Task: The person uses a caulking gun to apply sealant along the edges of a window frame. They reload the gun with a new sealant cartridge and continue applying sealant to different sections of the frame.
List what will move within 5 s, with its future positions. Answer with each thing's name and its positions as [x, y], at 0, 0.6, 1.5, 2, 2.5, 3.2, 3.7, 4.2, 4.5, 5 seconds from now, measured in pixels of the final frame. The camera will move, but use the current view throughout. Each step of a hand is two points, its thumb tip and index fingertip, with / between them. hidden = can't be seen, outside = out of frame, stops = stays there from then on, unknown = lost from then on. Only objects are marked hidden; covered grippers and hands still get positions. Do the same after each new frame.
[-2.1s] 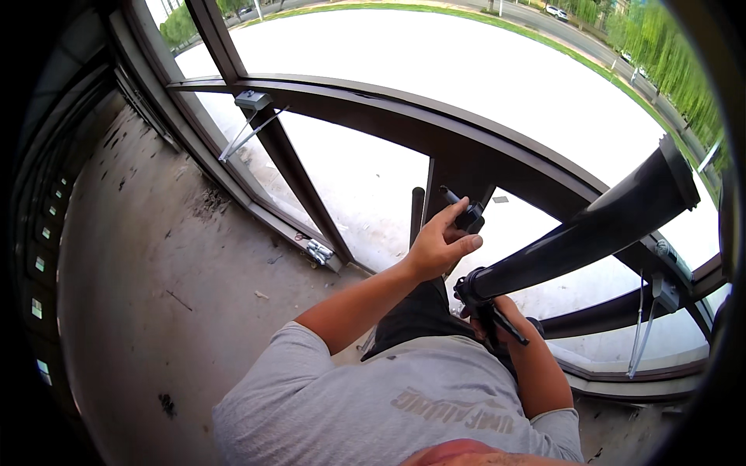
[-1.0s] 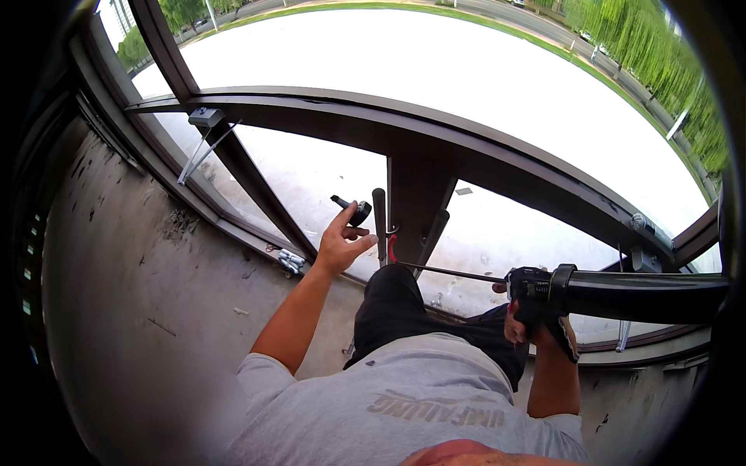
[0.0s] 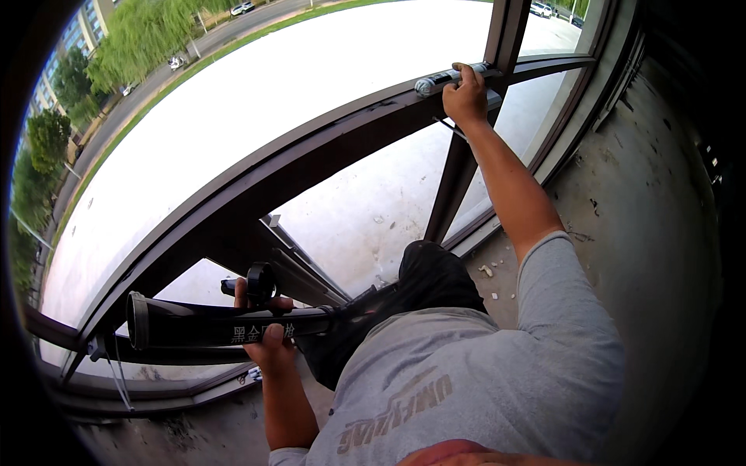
black caulking gun: [251, 326] [245, 320] [361, 240] [378, 244] [360, 270] [357, 272] [354, 261] [351, 261] [354, 259] [360, 264]
black cap with grey nozzle: [255, 283] [257, 283] [335, 227] [351, 226] [337, 242] [379, 156] [378, 172] [386, 185] [389, 222] [385, 205]
silver sealant sausage cartridge: [452, 78] [456, 86] [402, 58] [355, 95] [386, 221] [382, 223] [369, 207] [362, 206] [367, 204] [375, 212]
left hand: [278, 324]/[245, 278] [278, 323]/[246, 276] [385, 272]/[372, 252] [395, 273]/[380, 241] [374, 295]/[363, 265] [373, 298]/[355, 252] [372, 289]/[357, 267] [369, 289]/[355, 265] [372, 287]/[359, 266] [376, 291]/[363, 272]
right hand: [455, 84]/[457, 72] [459, 89]/[450, 75] outside [265, 101]/[279, 93] [359, 215]/[350, 216] [383, 139]/[362, 142] [361, 145]/[349, 145] [373, 180]/[369, 164] [376, 226]/[365, 207] [388, 217]/[379, 205]

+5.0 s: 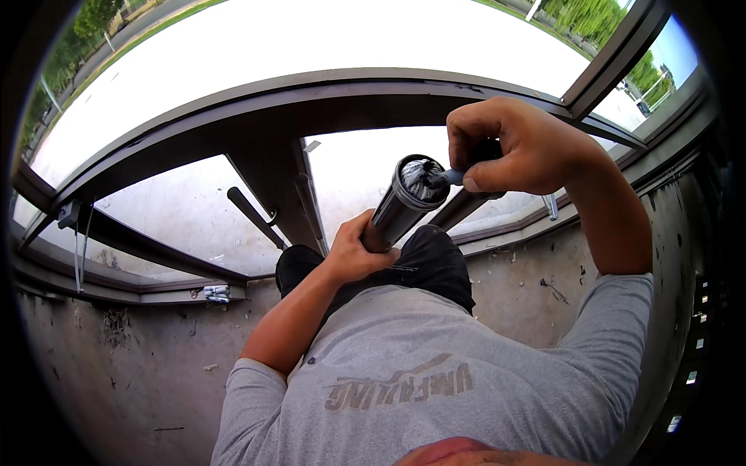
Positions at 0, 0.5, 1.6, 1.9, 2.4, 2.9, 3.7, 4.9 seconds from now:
black caulking gun: [390, 221] [386, 216] [394, 216] [393, 214] [374, 217] [376, 185] [362, 169] [441, 152]
black cap with grey nozzle: [478, 172] [472, 162] [445, 150] [433, 164] [473, 153] [437, 97] [383, 68] [394, 54]
left hand: [396, 253]/[390, 231] [392, 251]/[385, 224] [397, 252]/[392, 226] [397, 251]/[393, 225] [375, 269]/[403, 236] [394, 229]/[393, 200] [390, 203]/[376, 180] [484, 194]/[470, 168]
right hand: [477, 184]/[470, 170] [466, 165]/[473, 161] [467, 150]/[478, 129] [448, 191]/[438, 113] [476, 234]/[411, 125] [415, 144]/[404, 94] [329, 123]/[374, 84] [522, 238]/[518, 223]

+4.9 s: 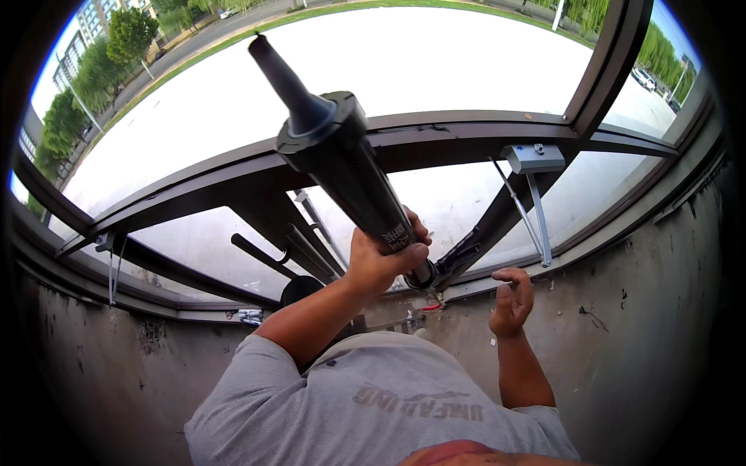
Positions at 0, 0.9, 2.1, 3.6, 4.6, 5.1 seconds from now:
black caulking gun: [375, 210] [443, 245] [527, 270] [650, 182] [659, 165] [661, 164]
black cap with grey nozzle: [314, 120] [283, 146] [439, 171] [574, 126] stops
left hand: [423, 251]/[414, 222] [422, 265]/[445, 216] [498, 279]/[515, 247] [619, 140]/[625, 150] [624, 128]/[632, 144] [624, 128]/[633, 144]
right hand: [496, 289]/[498, 271] [600, 335]/[586, 347] [535, 405]/[538, 370] [679, 288]/[685, 252] [710, 256]/[705, 233] [711, 254]/[706, 233]

